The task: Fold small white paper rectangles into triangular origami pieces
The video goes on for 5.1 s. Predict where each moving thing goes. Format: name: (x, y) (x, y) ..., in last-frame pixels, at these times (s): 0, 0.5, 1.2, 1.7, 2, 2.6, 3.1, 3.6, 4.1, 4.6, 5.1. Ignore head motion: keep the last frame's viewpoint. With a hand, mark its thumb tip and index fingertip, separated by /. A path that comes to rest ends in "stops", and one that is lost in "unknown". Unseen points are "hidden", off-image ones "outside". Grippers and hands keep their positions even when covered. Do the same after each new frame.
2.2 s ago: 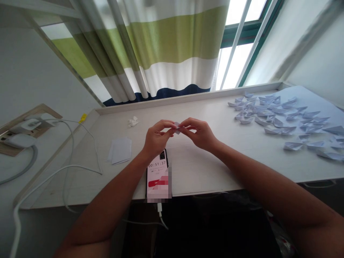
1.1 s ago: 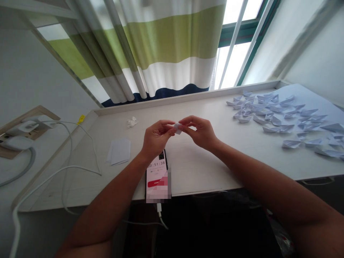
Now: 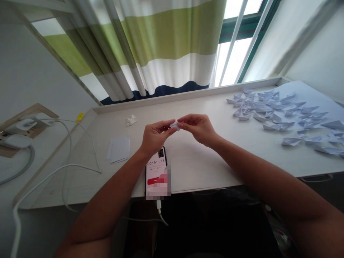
left hand: (180, 130)/(176, 120) (178, 126)/(175, 123) (180, 129)/(181, 127) (183, 132)/(180, 131) (180, 127)/(179, 129) (175, 127)/(175, 123) (178, 130)/(176, 124) (175, 129)/(175, 127) (177, 127)/(175, 125) (173, 122)/(176, 124) (171, 121)/(175, 126)
right hand: (176, 127)/(177, 123) (177, 125)/(178, 121) (176, 126)/(176, 125) (174, 129)/(177, 131) (175, 126)/(179, 129) (177, 124)/(180, 126) (178, 123)/(179, 124) (176, 126)/(176, 127) (176, 126)/(176, 126) (177, 124)/(177, 123) (175, 126)/(176, 128)

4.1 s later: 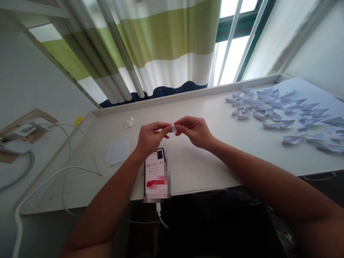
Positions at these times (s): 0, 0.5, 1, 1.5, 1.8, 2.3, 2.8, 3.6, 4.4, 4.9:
left hand: (175, 128)/(173, 126) (171, 123)/(173, 126) (168, 123)/(173, 127) (177, 129)/(176, 123) stops
right hand: (174, 127)/(174, 127) (175, 125)/(175, 124) (173, 128)/(174, 129) (172, 131)/(173, 132) (172, 135)/(173, 132) (175, 135)/(174, 132) (174, 136)/(174, 131) (175, 129)/(173, 131) (175, 127)/(175, 130) (172, 128)/(173, 126)

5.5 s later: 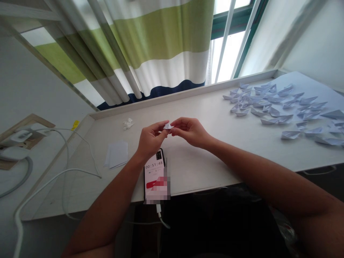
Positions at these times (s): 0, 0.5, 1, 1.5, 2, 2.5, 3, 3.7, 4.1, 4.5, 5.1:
left hand: (172, 129)/(172, 122) (173, 130)/(173, 122) (174, 131)/(172, 126) (175, 130)/(169, 125) (177, 132)/(175, 131) (173, 129)/(171, 130) (174, 126)/(173, 129) (166, 121)/(167, 121) (164, 123)/(164, 125) (166, 124)/(169, 123) (170, 126)/(171, 123)

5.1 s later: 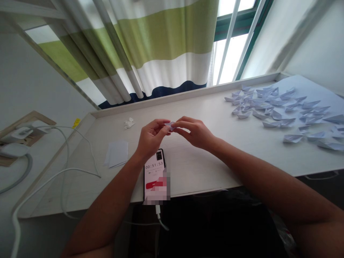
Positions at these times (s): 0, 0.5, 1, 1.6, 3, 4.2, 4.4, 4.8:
small white folded paper boat: (170, 126) (172, 127) (172, 127) (173, 127) (171, 128) (276, 137) (271, 134) (269, 126)
left hand: (171, 127)/(173, 123) (174, 132)/(174, 128) (174, 131)/(172, 130) (176, 130)/(174, 131) (177, 129)/(178, 126) (276, 143)/(276, 141) (268, 136)/(272, 135) (266, 127)/(268, 125)
right hand: (173, 132)/(169, 129) (174, 130)/(170, 131) (174, 131)/(174, 132) (172, 131)/(175, 125) (176, 121)/(177, 124) (276, 140)/(276, 137) (277, 134)/(274, 135) (274, 126)/(273, 129)

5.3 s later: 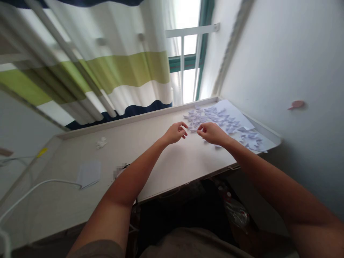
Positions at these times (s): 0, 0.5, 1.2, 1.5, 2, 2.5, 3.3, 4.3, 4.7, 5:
white rectangular paper sheet: (89, 173) (89, 173) (84, 181) (81, 180) (106, 151) (168, 141) (165, 153) (168, 155) (168, 163) (165, 161)
left hand: (184, 133)/(188, 131) (68, 177)/(70, 175) (57, 181)/(61, 182) (55, 183)/(58, 179) (97, 156)/(107, 153) (165, 145)/(160, 143) (162, 149)/(160, 150) (163, 153)/(161, 156) (165, 163)/(162, 170) (166, 161)/(166, 166)
right hand: (198, 132)/(197, 134) (92, 181)/(87, 175) (82, 177)/(83, 176) (73, 175)/(75, 177) (100, 145)/(102, 136) (170, 138)/(171, 138) (167, 146)/(163, 145) (166, 150)/(168, 152) (164, 154)/(166, 160) (163, 150)/(164, 157)

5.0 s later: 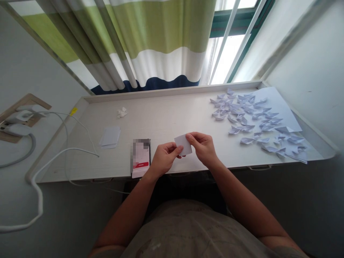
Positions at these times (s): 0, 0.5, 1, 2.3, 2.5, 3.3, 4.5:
white rectangular paper sheet: (183, 145) (179, 142) (184, 144) (182, 153) (183, 153) (185, 152) (188, 156)
left hand: (186, 146)/(184, 151) (184, 143)/(180, 150) (184, 146)/(181, 143) (184, 149)/(180, 152) (184, 150)/(180, 153) (186, 145)/(183, 145) (188, 147)/(185, 155)
right hand: (186, 134)/(184, 141) (184, 141)/(187, 155) (186, 145)/(184, 142) (183, 147)/(183, 153) (183, 146)/(184, 155) (185, 147)/(189, 156) (187, 146)/(187, 153)

